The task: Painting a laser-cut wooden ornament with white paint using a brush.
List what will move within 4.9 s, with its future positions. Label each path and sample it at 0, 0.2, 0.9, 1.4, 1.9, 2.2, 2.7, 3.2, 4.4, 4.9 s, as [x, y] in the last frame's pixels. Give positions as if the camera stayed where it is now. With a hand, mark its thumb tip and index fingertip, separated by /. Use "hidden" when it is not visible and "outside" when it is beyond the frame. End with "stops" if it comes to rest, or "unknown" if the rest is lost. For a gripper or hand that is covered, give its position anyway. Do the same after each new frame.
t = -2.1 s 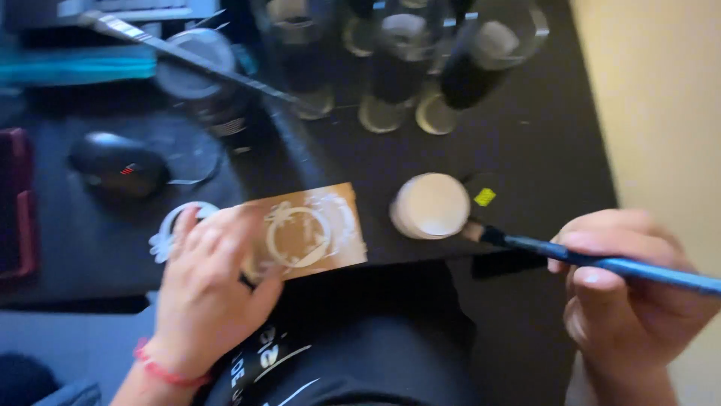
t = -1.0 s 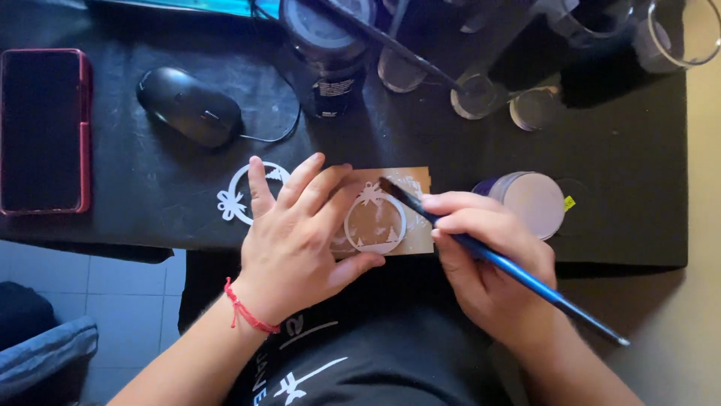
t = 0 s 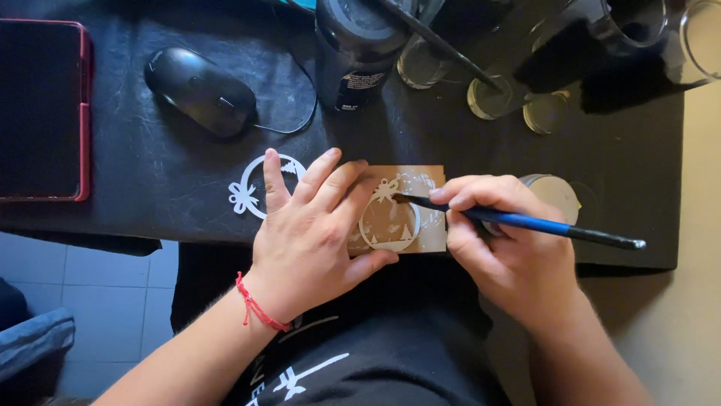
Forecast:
blue-handled paintbrush: [516, 221] [504, 211] [518, 211] [527, 222] [556, 256] [564, 264] [574, 210] outside outside [565, 247]
left hand: [395, 258]/[373, 180] [391, 260]/[375, 179] [392, 257]/[374, 178] [391, 258]/[371, 180] [390, 256]/[372, 182] [383, 253]/[372, 183] [382, 254]/[370, 183] stops
right hand: [452, 214]/[453, 210] [442, 206]/[441, 202] [445, 201]/[453, 194] [461, 224]/[465, 217] [468, 246]/[474, 239] [473, 252]/[478, 249] [484, 205]/[491, 200] outside [719, 257]/outside [491, 241]/[502, 229]

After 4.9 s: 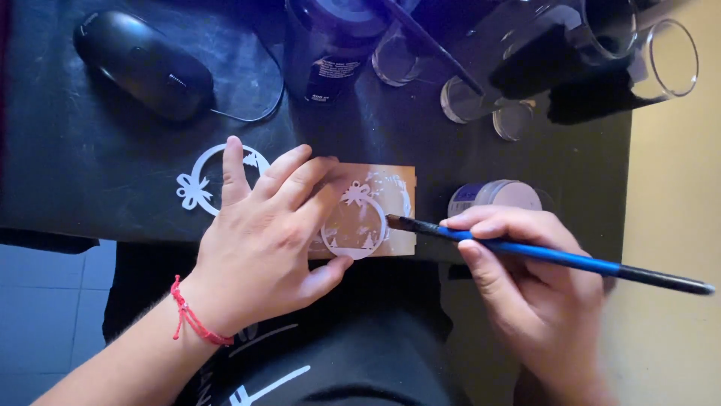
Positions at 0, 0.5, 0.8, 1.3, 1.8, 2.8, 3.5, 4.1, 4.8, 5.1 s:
blue-handled paintbrush: [541, 254] [525, 236] [538, 238] [526, 226] [542, 223] [709, 251] [697, 268] [527, 197] [532, 203] [534, 206]
right hand: [467, 246]/[479, 234] [455, 232]/[463, 223] [460, 231]/[469, 222] [454, 221]/[460, 217] [459, 219]/[472, 215] [650, 230]/[681, 229] outside [458, 205]/[475, 186] [455, 205]/[473, 190] [459, 208]/[477, 193]

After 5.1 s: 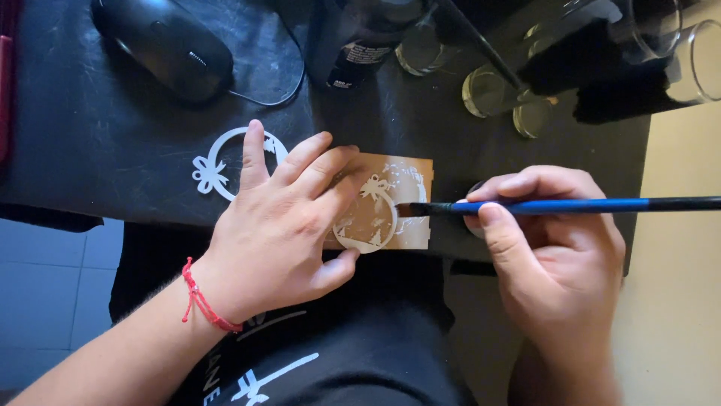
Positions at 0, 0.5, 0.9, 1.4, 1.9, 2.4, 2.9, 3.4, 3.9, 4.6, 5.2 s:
blue-handled paintbrush: [563, 206] [546, 212] [565, 219] [548, 230] [562, 238] [544, 255] outside [682, 242] [669, 270] [568, 280] [571, 228]
round wooden ornament with bow: [365, 217] [364, 216] [366, 218] [367, 217] [368, 216] [372, 213] [380, 217] [383, 218] [378, 221] stops
left hand: [357, 254]/[359, 178] [353, 254]/[360, 179] [358, 254]/[358, 179] [358, 252]/[358, 180] [361, 253]/[358, 179] [368, 252]/[359, 176] [370, 243]/[366, 175] [375, 243]/[370, 169] [360, 265]/[355, 182] [366, 250]/[361, 183] [361, 248]/[362, 186]
right hand: [483, 205]/[503, 191] [473, 210]/[484, 202] [482, 210]/[492, 204] [476, 221]/[493, 214] [487, 226]/[502, 224] [480, 243]/[496, 238] [697, 248]/outside [622, 220]/[642, 221] [705, 280]/[691, 283] [515, 263]/[526, 255] [499, 221]/[525, 198]

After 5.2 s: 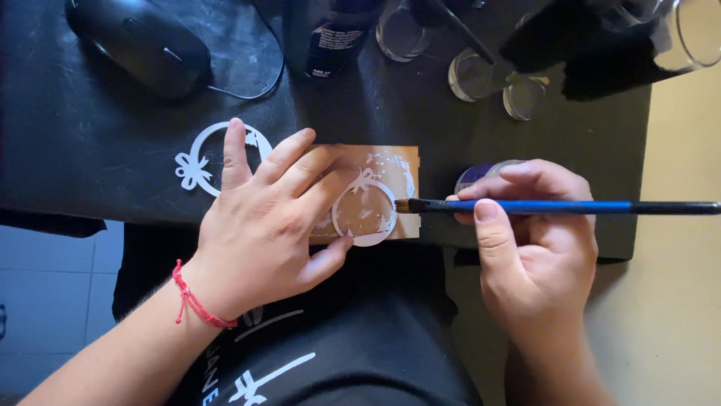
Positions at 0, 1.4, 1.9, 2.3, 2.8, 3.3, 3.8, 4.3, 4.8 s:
blue-handled paintbrush: [557, 206] [554, 245] [544, 258] [574, 278] [677, 243] [665, 223] [634, 206] [641, 247] [532, 236]
round wooden ornament with bow: [364, 210] [363, 211] [365, 211] [370, 207] [377, 203] [379, 203] [353, 210] [344, 220] [337, 220]
left hand: [349, 238]/[348, 175] [351, 236]/[348, 175] [352, 238]/[349, 171] [359, 242]/[346, 172] [347, 247]/[350, 250] [371, 235]/[389, 230] [342, 249]/[357, 245] [332, 251]/[342, 250] [333, 250]/[335, 248]
right hand: [484, 203]/[509, 178] [480, 225]/[497, 211] [477, 242]/[496, 239] [526, 256]/[553, 257] outside/[680, 240] [634, 210]/[652, 206] [635, 193]/[635, 198] [696, 273]/[641, 253] [472, 220]/[475, 217]

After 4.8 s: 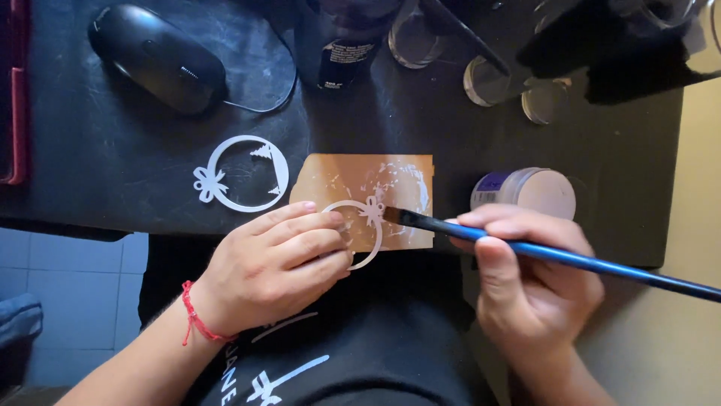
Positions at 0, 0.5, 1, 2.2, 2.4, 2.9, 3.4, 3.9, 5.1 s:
blue-handled paintbrush: [552, 255] [526, 255] [530, 255] [503, 236] [527, 232] [469, 189] [440, 159] [443, 166] [506, 244]
right hand: [487, 237]/[491, 233] [463, 237]/[469, 230] [467, 238]/[476, 235] [434, 225]/[438, 213] [442, 217]/[448, 206] [392, 200]/[399, 193] [378, 178]/[388, 176] [392, 182]/[397, 178] [442, 233]/[448, 220]

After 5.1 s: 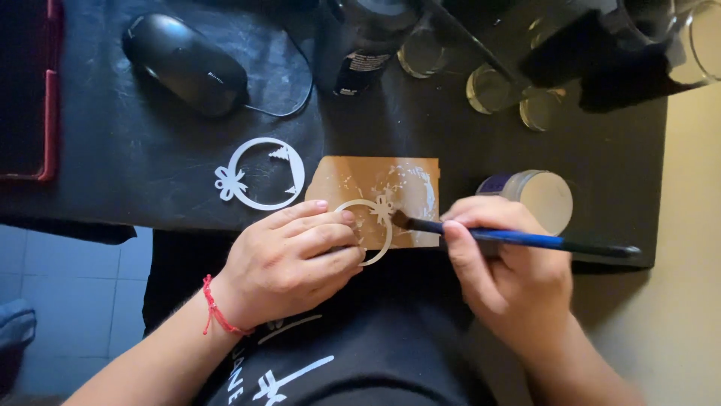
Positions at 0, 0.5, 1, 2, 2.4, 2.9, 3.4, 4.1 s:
blue-handled paintbrush: [514, 237] [544, 254] [710, 248] [685, 284] [528, 271] [522, 264] [543, 269] [532, 292]
left hand: [361, 259]/[358, 258] [365, 260]/[360, 256] [362, 267]/[367, 257] [360, 259]/[359, 252] [357, 258]/[355, 245] [354, 254]/[353, 245] [357, 257]/[351, 237] [350, 247]/[332, 214]
right hand: [455, 228]/[459, 216] [470, 236]/[483, 225] outside outside/[705, 307] [476, 253]/[487, 242] [470, 245]/[478, 237] [485, 249]/[495, 240] [499, 279]/[516, 268]

